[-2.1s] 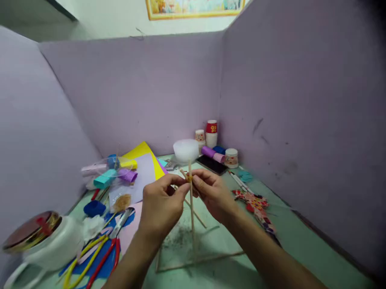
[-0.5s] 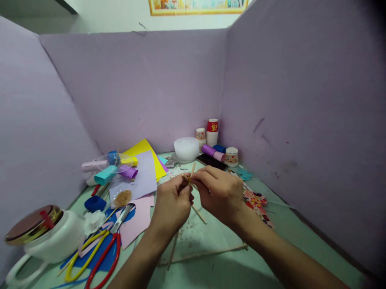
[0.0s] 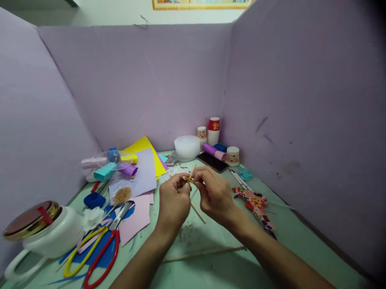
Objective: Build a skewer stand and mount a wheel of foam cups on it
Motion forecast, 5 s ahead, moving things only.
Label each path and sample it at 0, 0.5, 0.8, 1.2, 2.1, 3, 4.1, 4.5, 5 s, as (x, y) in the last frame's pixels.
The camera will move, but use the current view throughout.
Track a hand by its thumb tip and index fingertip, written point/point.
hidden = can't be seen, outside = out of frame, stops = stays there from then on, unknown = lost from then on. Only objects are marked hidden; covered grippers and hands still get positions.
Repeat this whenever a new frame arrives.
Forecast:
crossed skewer pair tied with rubber band: (190, 180) (184, 179) (185, 180) (185, 178) (191, 181) (196, 180) (188, 178) (202, 187) (202, 186)
left hand: (192, 185)/(195, 180) (187, 182)/(186, 178) (187, 182)/(185, 177) (190, 179)/(186, 176) (193, 186)/(198, 183) (190, 183)/(196, 177) (183, 181)/(188, 175) (203, 190)/(202, 183) (203, 189)/(200, 184)
right hand: (198, 180)/(194, 184) (189, 179)/(192, 181) (186, 192)/(191, 188) (205, 174)/(200, 174) (196, 177)/(198, 187) (208, 174)/(206, 170) (198, 183)/(201, 183) (207, 177)/(211, 188) (210, 186)/(210, 192)

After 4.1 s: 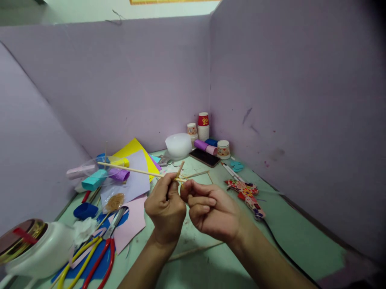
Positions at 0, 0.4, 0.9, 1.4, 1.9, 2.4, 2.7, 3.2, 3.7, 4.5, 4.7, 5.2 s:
crossed skewer pair tied with rubber band: (177, 178) (190, 186) (190, 185) (185, 187) (175, 179) (178, 183) (181, 184) (172, 175) (176, 173) (172, 169) (173, 172) (179, 178)
left hand: (172, 182)/(177, 175) (191, 189)/(190, 182) (191, 187)/(188, 182) (186, 190)/(194, 186) (178, 185)/(183, 179) (181, 187)/(177, 180) (182, 189)/(178, 181) (179, 184)/(172, 176) (177, 178)/(175, 173) (174, 171)/(172, 175) (177, 174)/(174, 178) (177, 178)/(178, 179)
right hand: (188, 182)/(189, 182) (194, 176)/(200, 186) (197, 185)/(198, 191) (203, 192)/(199, 198) (188, 180)/(178, 184) (182, 185)/(180, 191) (189, 187)/(189, 194) (192, 172)/(187, 170) (176, 176)/(174, 172) (171, 170)/(171, 171) (172, 171)/(174, 174) (179, 159)/(178, 176)

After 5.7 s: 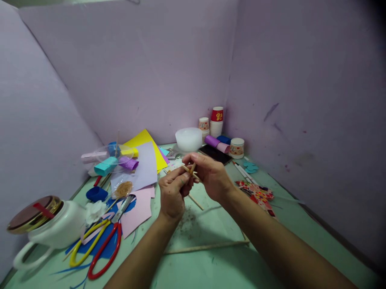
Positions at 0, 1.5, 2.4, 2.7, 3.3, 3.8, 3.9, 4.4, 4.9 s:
crossed skewer pair tied with rubber band: (191, 171) (180, 145) (213, 124) (219, 122) (207, 134) (194, 143) (190, 146) (190, 145) (152, 156)
crossed skewer pair tied with rubber band: (194, 201) (194, 201) (184, 190) (171, 178) (177, 155) (169, 155) stops
left hand: (190, 173)/(195, 174) (181, 139)/(184, 143) (168, 168)/(164, 169) (163, 157)/(159, 160) (171, 147)/(171, 154) (174, 179)/(173, 187) (172, 179)/(171, 186) (175, 181)/(172, 189) (164, 201)/(163, 208)
right hand: (191, 156)/(185, 161) (205, 160)/(197, 162) (218, 158)/(214, 157) (222, 156)/(218, 155) (215, 163)/(212, 164) (211, 171)/(209, 173) (209, 172)/(208, 174) (208, 171)/(205, 172) (163, 167)/(162, 169)

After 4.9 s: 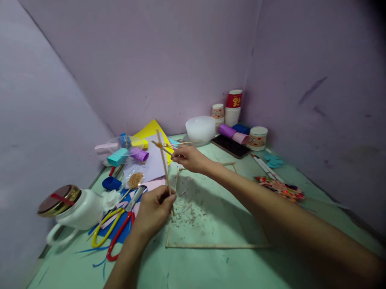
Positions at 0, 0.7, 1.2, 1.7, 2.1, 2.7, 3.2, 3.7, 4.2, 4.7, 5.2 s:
crossed skewer pair tied with rubber band: (162, 148) (169, 149) (170, 149) (168, 148) (164, 145) (161, 152) (159, 155) (162, 156) stops
left hand: (174, 196)/(174, 202) (174, 199)/(173, 207) (175, 200)/(174, 208) (173, 196)/(174, 202) (174, 196)/(172, 206) (174, 203)/(172, 209) stops
right hand: (174, 159)/(172, 161) (173, 161)/(174, 166) (173, 162)/(173, 166) (174, 161)/(172, 164) (170, 163)/(169, 165) (171, 165)/(169, 169) (171, 166)/(168, 169) (171, 166)/(169, 170) (171, 167)/(170, 171) (172, 167)/(174, 172) (171, 168)/(173, 172)

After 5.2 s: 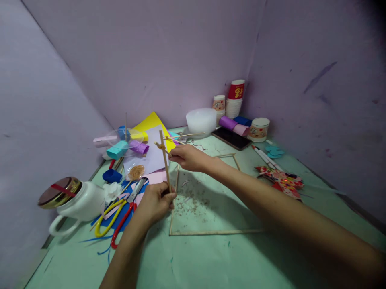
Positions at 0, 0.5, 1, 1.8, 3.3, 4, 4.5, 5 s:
crossed skewer pair tied with rubber band: (163, 148) (163, 146) (163, 146) (158, 143) (152, 142) (145, 141) (141, 142) (146, 139)
right hand: (172, 159)/(174, 163) (205, 158)/(202, 157) (254, 177)/(252, 180) (173, 167)/(171, 168) (250, 166)/(249, 165) (286, 188)/(290, 193) unknown

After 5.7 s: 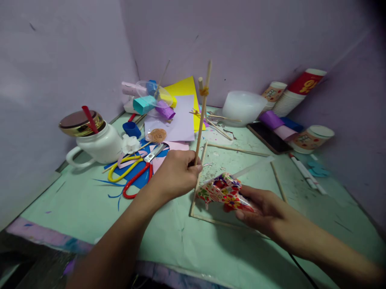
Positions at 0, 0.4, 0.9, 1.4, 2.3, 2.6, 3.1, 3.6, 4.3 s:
crossed skewer pair tied with rubber band: (205, 92) (205, 93) (205, 92) (204, 94) (201, 93) (201, 94) (194, 92) (199, 94) (200, 109)
floral-patterned hot glue gun: (223, 193) (223, 194) (223, 195) (241, 150) (226, 142) (227, 143) (322, 166) (337, 205) (337, 205)
left hand: (198, 168)/(199, 175) (198, 168)/(199, 175) (197, 168)/(198, 174) (198, 166)/(196, 174) (199, 165)/(197, 173) (199, 165)/(198, 173) (205, 165)/(198, 173) (210, 170)/(202, 180) (206, 185)/(206, 187)
right hand: (231, 211)/(215, 189) (229, 210)/(213, 188) (230, 212)/(213, 189) (243, 167)/(234, 156) (228, 154)/(222, 144) (228, 154)/(223, 144) (327, 184)/(320, 183) (353, 211)/(343, 204) (207, 143)/(202, 144)

